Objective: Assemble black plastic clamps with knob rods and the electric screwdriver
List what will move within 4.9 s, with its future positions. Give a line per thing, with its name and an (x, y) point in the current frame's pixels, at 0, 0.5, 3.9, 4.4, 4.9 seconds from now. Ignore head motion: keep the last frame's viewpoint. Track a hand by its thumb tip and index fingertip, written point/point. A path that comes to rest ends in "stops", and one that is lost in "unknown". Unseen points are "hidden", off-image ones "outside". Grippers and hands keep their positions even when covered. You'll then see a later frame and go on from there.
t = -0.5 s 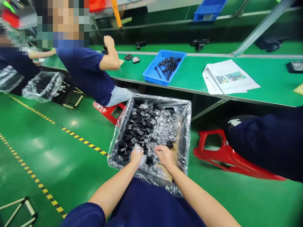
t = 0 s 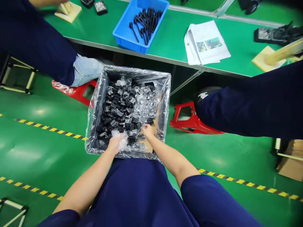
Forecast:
wad of clear plastic wrappers: (120, 140) (118, 141) (133, 132) (125, 134) (126, 137)
left hand: (125, 137)/(123, 135) (126, 138)/(123, 136) (138, 133)/(135, 132) (127, 126)/(126, 128) (132, 132)/(127, 129)
right hand: (140, 130)/(140, 127) (144, 124)/(144, 125) unknown

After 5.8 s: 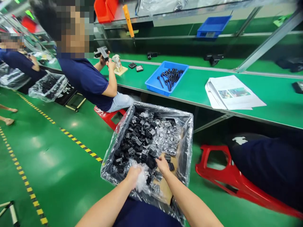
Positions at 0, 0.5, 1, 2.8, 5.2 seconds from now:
wad of clear plastic wrappers: (140, 176) (140, 175) (141, 173) (131, 175) (138, 173)
right hand: (154, 159)/(155, 159) (155, 149)/(158, 150) (155, 154)/(155, 161) (153, 159)/(155, 158) (160, 155)/(158, 155)

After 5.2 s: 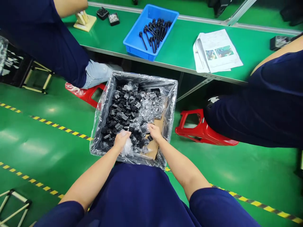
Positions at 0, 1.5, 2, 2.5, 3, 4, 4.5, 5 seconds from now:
wad of clear plastic wrappers: (126, 144) (119, 147) (130, 139) (126, 145) (127, 142) (131, 141) (130, 143) (119, 147)
left hand: (130, 134)/(129, 133) (121, 138)/(120, 137) (134, 137)/(134, 134) (128, 138)/(124, 140) (128, 133)/(128, 134) (136, 139)/(132, 127) (132, 135)/(129, 139) (119, 141)/(119, 139)
right hand: (147, 125)/(145, 125) (136, 127)/(136, 127) (134, 131)/(139, 137) (149, 123)/(149, 118) (145, 124)/(144, 123) (139, 129)/(140, 132) (144, 123)/(145, 127) (144, 114)/(145, 117)

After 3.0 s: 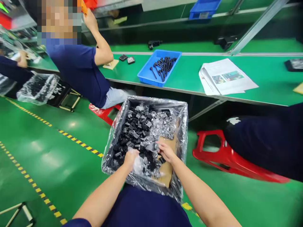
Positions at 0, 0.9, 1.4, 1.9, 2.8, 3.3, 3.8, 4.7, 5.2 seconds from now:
wad of clear plastic wrappers: (137, 162) (141, 162) (141, 164) (129, 167) (141, 165) (139, 163) (140, 166) (142, 160) (141, 159)
left hand: (139, 152)/(139, 153) (147, 160)/(143, 147) (143, 155)/(139, 159) (130, 160)/(129, 158) (148, 155)/(146, 149) (143, 152)/(142, 153) (145, 156)/(144, 157) (143, 150)/(140, 152) (139, 156)/(136, 154)
right hand: (155, 144)/(155, 143) (150, 149)/(151, 153) (155, 143)/(155, 147) (155, 134)/(155, 137) (150, 146)/(153, 147) (148, 155)/(151, 152) (148, 169)/(148, 165) (155, 153)/(156, 151) (167, 140)/(171, 135)

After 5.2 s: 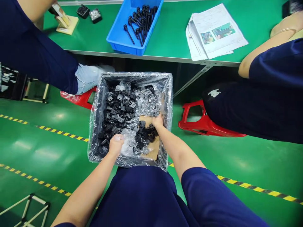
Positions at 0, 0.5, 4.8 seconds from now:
wad of clear plastic wrappers: (126, 143) hidden (112, 150)
right hand: (153, 118)/(157, 113) (150, 116)/(149, 117) (129, 126)/(133, 119)

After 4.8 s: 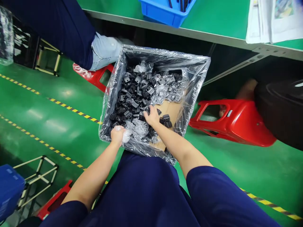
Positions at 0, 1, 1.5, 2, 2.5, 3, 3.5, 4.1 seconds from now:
wad of clear plastic wrappers: (124, 134) (124, 136) (113, 132) (113, 134) (128, 135) (128, 137) (134, 170) (118, 149)
clear plastic wrapper: hidden hidden hidden hidden (140, 128) (137, 132) (151, 130) (142, 134)
left hand: (125, 129)/(122, 128) (127, 134)/(126, 131) (115, 127)/(115, 125) (113, 131)/(112, 127) (128, 136)/(132, 118) (126, 134)/(133, 123) (133, 177)/(136, 166) (124, 157)/(126, 147)
right hand: (143, 113)/(148, 106) (139, 135)/(141, 127) (143, 133)/(142, 134) (131, 127)/(132, 128) (142, 116)/(145, 121) (137, 136)/(138, 125) (158, 132)/(159, 129) (150, 131)/(150, 132)

